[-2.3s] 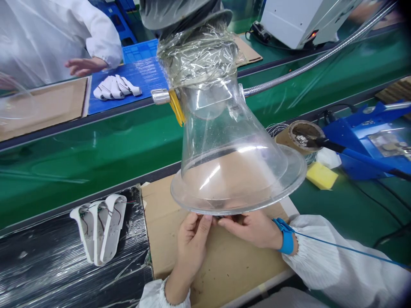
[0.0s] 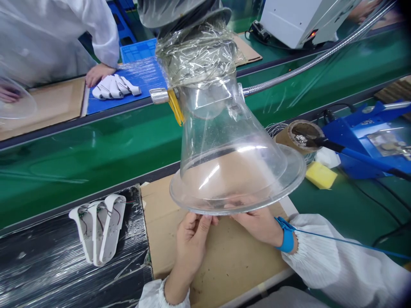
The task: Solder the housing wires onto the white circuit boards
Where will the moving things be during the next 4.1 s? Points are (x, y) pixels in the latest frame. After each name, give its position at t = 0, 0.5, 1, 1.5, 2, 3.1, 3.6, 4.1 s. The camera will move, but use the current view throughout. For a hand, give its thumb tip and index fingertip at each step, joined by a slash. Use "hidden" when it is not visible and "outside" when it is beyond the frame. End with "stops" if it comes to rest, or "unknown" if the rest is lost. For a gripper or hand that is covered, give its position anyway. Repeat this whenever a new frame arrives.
right hand: (225, 207)/(221, 211) (225, 208)/(221, 212) (222, 212)/(219, 223) (222, 211)/(221, 220) (223, 211)/(222, 216) (223, 211)/(220, 218) (222, 212)/(219, 222) (223, 212)/(220, 222)

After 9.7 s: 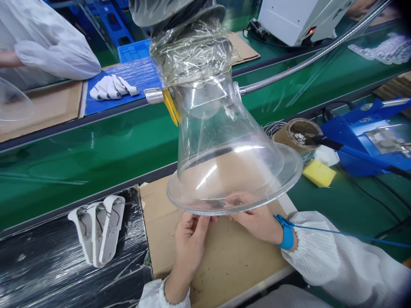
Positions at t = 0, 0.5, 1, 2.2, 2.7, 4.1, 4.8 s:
right hand: (224, 205)/(222, 213) (221, 210)/(214, 221) (223, 208)/(220, 223) (223, 207)/(225, 223) (223, 209)/(220, 220) (225, 206)/(227, 224) (224, 206)/(226, 224)

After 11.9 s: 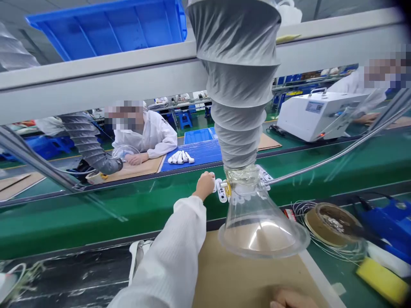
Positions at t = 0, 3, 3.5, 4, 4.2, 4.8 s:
white oval circuit board: hidden (178, 202) (216, 242) (236, 256) (239, 261) (239, 269)
white oval circuit board: hidden (186, 195) (220, 217) (247, 240) (255, 251) (255, 251)

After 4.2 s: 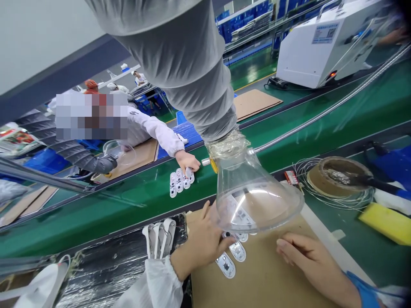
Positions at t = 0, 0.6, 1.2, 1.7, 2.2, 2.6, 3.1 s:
white oval circuit board: (223, 261) (223, 261) (272, 299) (260, 301) outside stops
white oval circuit board: (234, 246) (234, 246) (258, 270) (254, 275) (262, 287) (259, 292) (259, 292)
white oval circuit board: (238, 228) (240, 233) (250, 248) (250, 254) (257, 265) stops
white oval circuit board: (243, 216) (243, 216) (243, 216) (252, 237) (251, 248) stops
white plastic housing with wires: (167, 238) (167, 238) (167, 238) (167, 238) (167, 238) (166, 258) (228, 260)
left hand: (234, 235)/(237, 210) (234, 230)/(236, 211) (237, 241)/(235, 216) (241, 258)/(238, 234) (234, 256)/(229, 228) (172, 224)/(176, 223) (199, 233)/(205, 237)
right hand: (277, 238)/(289, 261) (277, 235)/(285, 257) outside/(264, 276) outside/(260, 286) (269, 268)/(255, 238) (271, 261)/(259, 240) (268, 256)/(256, 227)

